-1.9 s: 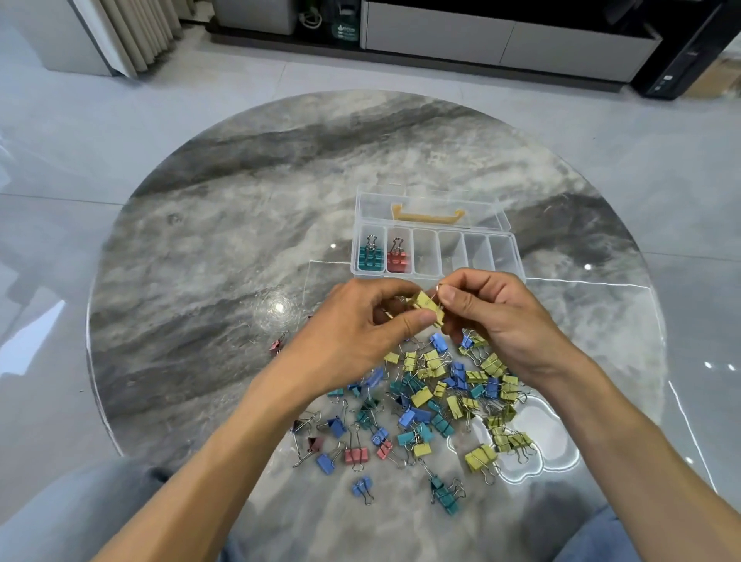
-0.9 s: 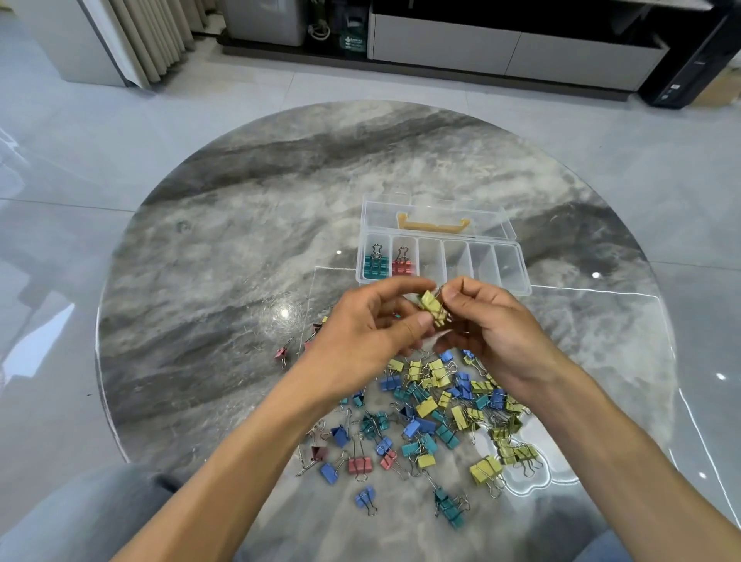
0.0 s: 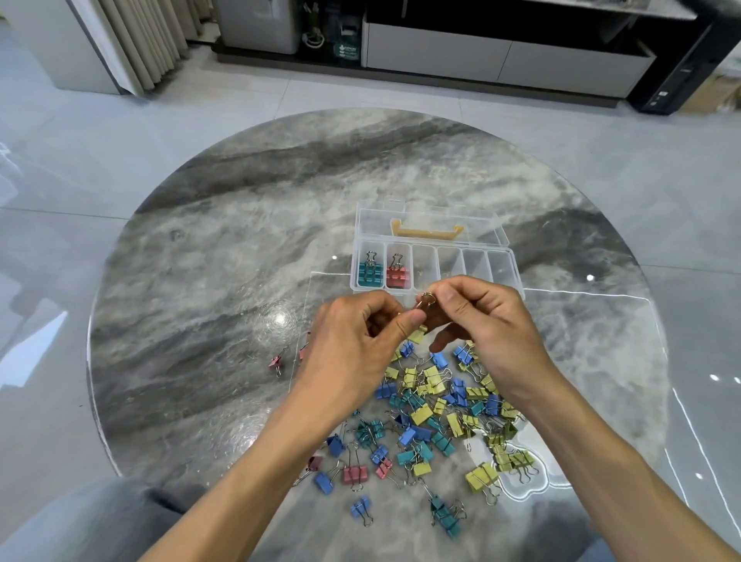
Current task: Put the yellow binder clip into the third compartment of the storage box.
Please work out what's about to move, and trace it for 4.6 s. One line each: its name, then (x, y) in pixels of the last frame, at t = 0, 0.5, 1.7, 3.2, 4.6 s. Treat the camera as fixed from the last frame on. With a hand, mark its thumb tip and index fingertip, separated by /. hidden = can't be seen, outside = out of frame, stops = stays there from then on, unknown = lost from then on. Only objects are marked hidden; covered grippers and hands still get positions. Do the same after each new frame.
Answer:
yellow binder clip: (424, 306) (420, 316) (420, 257) (424, 273) (424, 273)
left hand: (420, 313)/(410, 325) (417, 319)/(421, 319) (387, 296)/(385, 284) (332, 295)/(335, 286) (408, 332)/(420, 296)
right hand: (440, 293)/(418, 297) (431, 305)/(423, 302) (418, 232)/(415, 235) (492, 301)/(482, 295) (436, 310)/(422, 317)

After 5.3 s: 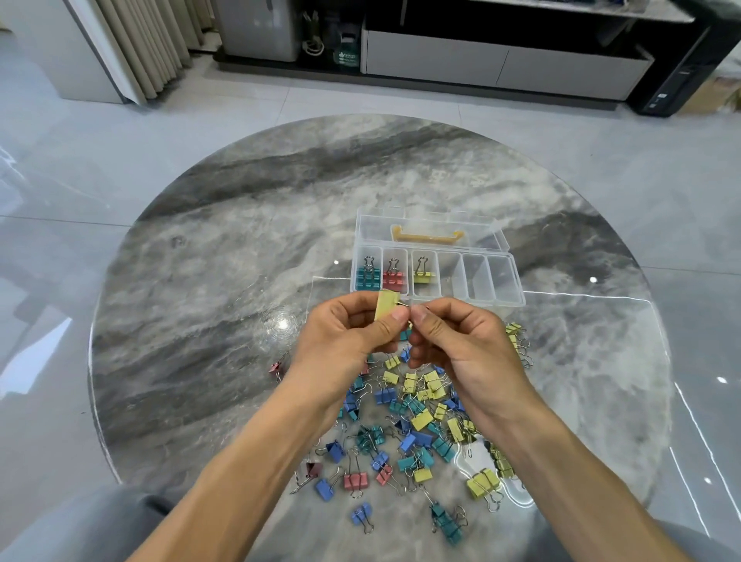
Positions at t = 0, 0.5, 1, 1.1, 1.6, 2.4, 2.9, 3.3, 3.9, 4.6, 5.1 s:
yellow binder clip: (387, 306) (407, 288) (419, 272) (422, 274) stops
left hand: (404, 318)/(404, 306) (391, 304)/(381, 289) (360, 288)/(362, 277) (360, 289)/(361, 278) (360, 289)/(362, 278) (322, 275)/(329, 266) (330, 291)/(334, 292) (329, 345)/(337, 334) (366, 341)/(364, 342) (339, 320)/(351, 294) (359, 334)/(358, 323)
right hand: (411, 318)/(403, 317) (444, 294)/(439, 290) (432, 249)/(436, 258) (430, 251)/(439, 259) (430, 258)/(429, 268) (508, 306)/(503, 306) (467, 319)/(463, 319) (442, 333)/(444, 337) (439, 333)/(439, 337) stops

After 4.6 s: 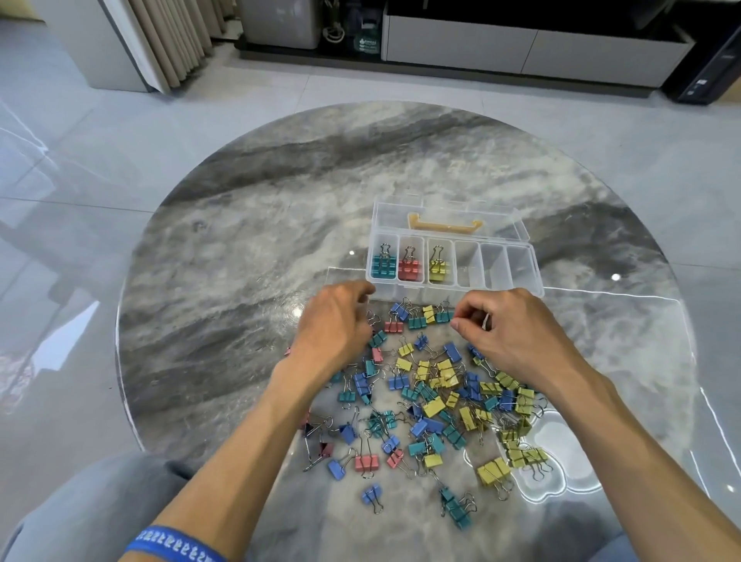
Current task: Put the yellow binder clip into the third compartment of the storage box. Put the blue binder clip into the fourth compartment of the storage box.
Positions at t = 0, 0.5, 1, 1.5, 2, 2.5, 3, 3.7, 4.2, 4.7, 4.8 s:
red binder clip: hidden (376, 330) (410, 307) (439, 303) (432, 296) (412, 282) (409, 252) (406, 269) stops
left hand: (354, 306)/(367, 281) (374, 321)/(373, 310) (407, 307)/(390, 309) (426, 306)/(411, 311) (430, 296)/(431, 285) (413, 298)/(417, 269) (335, 243)/(339, 226) (296, 230)/(303, 216) (336, 248)/(343, 243) (371, 284)/(377, 283) (373, 286)/(380, 286)
right hand: (453, 319)/(454, 323) (451, 321)/(453, 325) (414, 328)/(410, 279) (417, 315)/(416, 301) (418, 319)/(409, 283) (440, 299)/(435, 299) (427, 244)/(431, 250) (416, 257)/(420, 262) (445, 344)/(453, 342) (407, 359)/(404, 341) (421, 351)/(416, 336)

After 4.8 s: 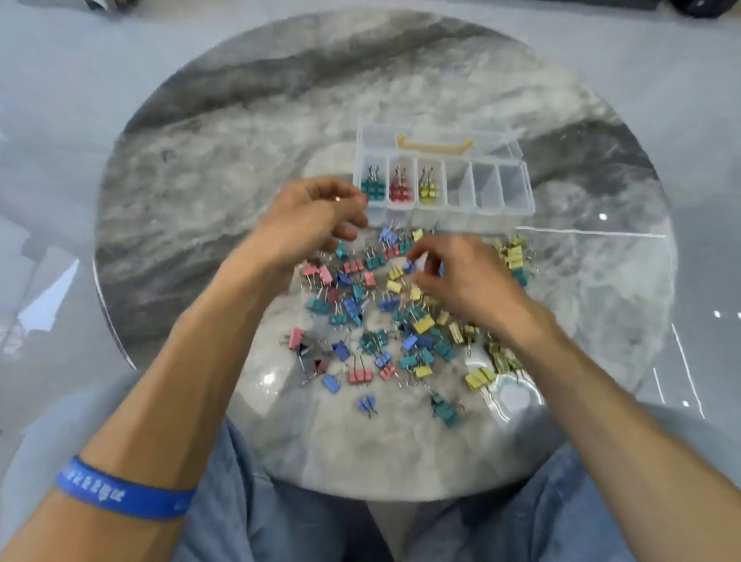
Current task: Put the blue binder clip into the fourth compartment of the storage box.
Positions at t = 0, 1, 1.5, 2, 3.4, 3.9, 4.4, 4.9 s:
blue binder clip: hidden hidden hidden hidden (377, 247) (381, 231) (387, 225) (471, 172)
left hand: (361, 206)/(368, 207) (348, 268)/(340, 261) (327, 265)/(345, 255) (255, 252)/(287, 230) (378, 265)/(388, 245) (385, 253)/(388, 233) (382, 226)/(381, 215) (369, 218)/(368, 214)
right hand: (412, 276)/(407, 261) (478, 258)/(505, 282) (543, 250)/(537, 253) (517, 279)/(511, 262) (379, 257)/(380, 261) (394, 243)/(391, 244) (421, 226)/(419, 226) (486, 163)/(484, 158)

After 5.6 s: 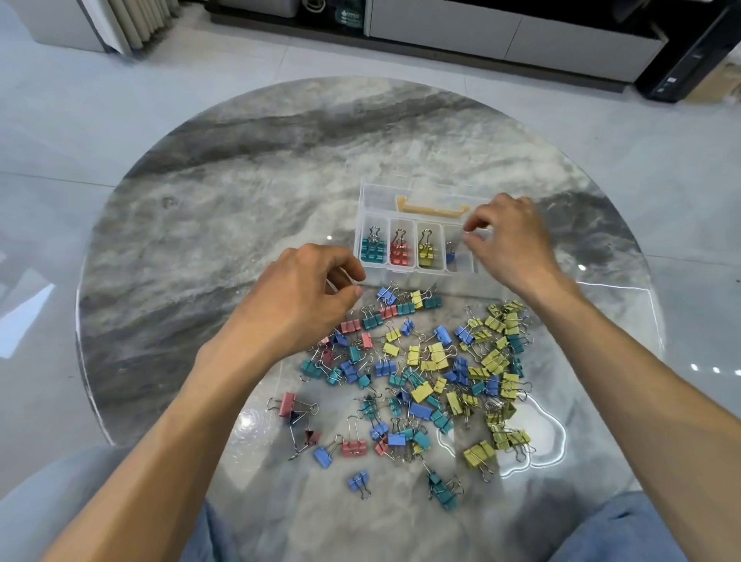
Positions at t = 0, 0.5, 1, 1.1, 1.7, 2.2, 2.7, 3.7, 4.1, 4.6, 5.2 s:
teal binder clip: (442, 494) (442, 494) (442, 494) (440, 494) (438, 418) (421, 447) (430, 454) (438, 463) stops
blue binder clip: hidden hidden hidden hidden hidden hidden hidden (456, 371) (456, 371) (457, 356) (440, 332)
left hand: (360, 282)/(363, 275) (332, 273)/(330, 266) (352, 290)/(344, 284) (353, 293)/(346, 285) (354, 289)/(346, 285) (296, 304)/(303, 300) (311, 321)/(324, 320) (399, 316)/(395, 302) (380, 317)/(395, 316) (350, 340)/(370, 332) (462, 362)/(449, 331)
right hand: (470, 231)/(470, 229) (503, 307)/(503, 305) (431, 497)/(444, 468) (428, 523)/(446, 488) (433, 395)/(433, 394) (424, 432)/(412, 434) (432, 443)/(419, 438) (508, 344)/(509, 337) (446, 383)/(445, 349) (454, 353)/(471, 361) (446, 332)/(457, 342)

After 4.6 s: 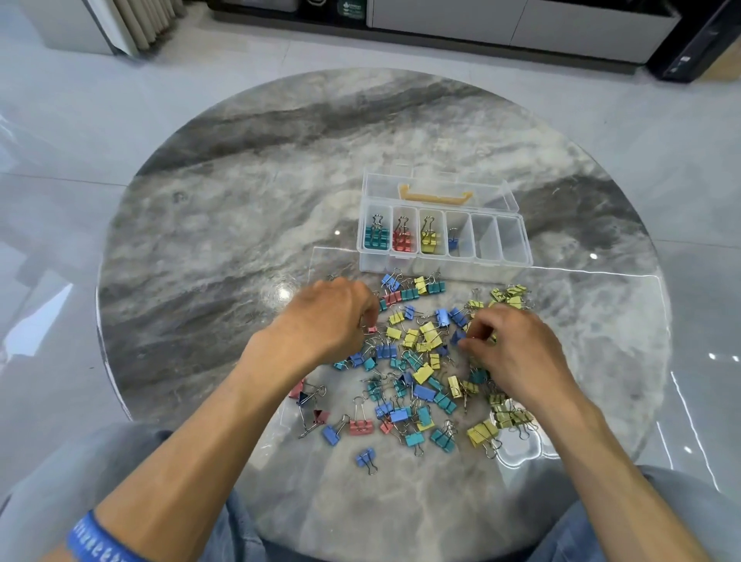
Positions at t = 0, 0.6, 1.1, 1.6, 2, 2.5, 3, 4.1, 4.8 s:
blue binder clip: (460, 338) (441, 313) (460, 306) (447, 293) (454, 278) (455, 230) (455, 246) stops
left hand: (355, 324)/(375, 317) (463, 341)/(451, 313) (453, 291)/(463, 297) (463, 301)/(453, 295) (444, 279)/(439, 269) (381, 234)/(385, 234) (377, 233)/(381, 233) (383, 317)/(378, 305) (388, 322)/(377, 310)
right hand: (457, 336)/(474, 343) (447, 313)/(459, 322) (468, 294)/(466, 308) (484, 287)/(480, 300) (497, 267)/(496, 269) (461, 208)/(469, 213) (455, 230)/(460, 237) (433, 353)/(434, 354) (464, 195)/(460, 197)

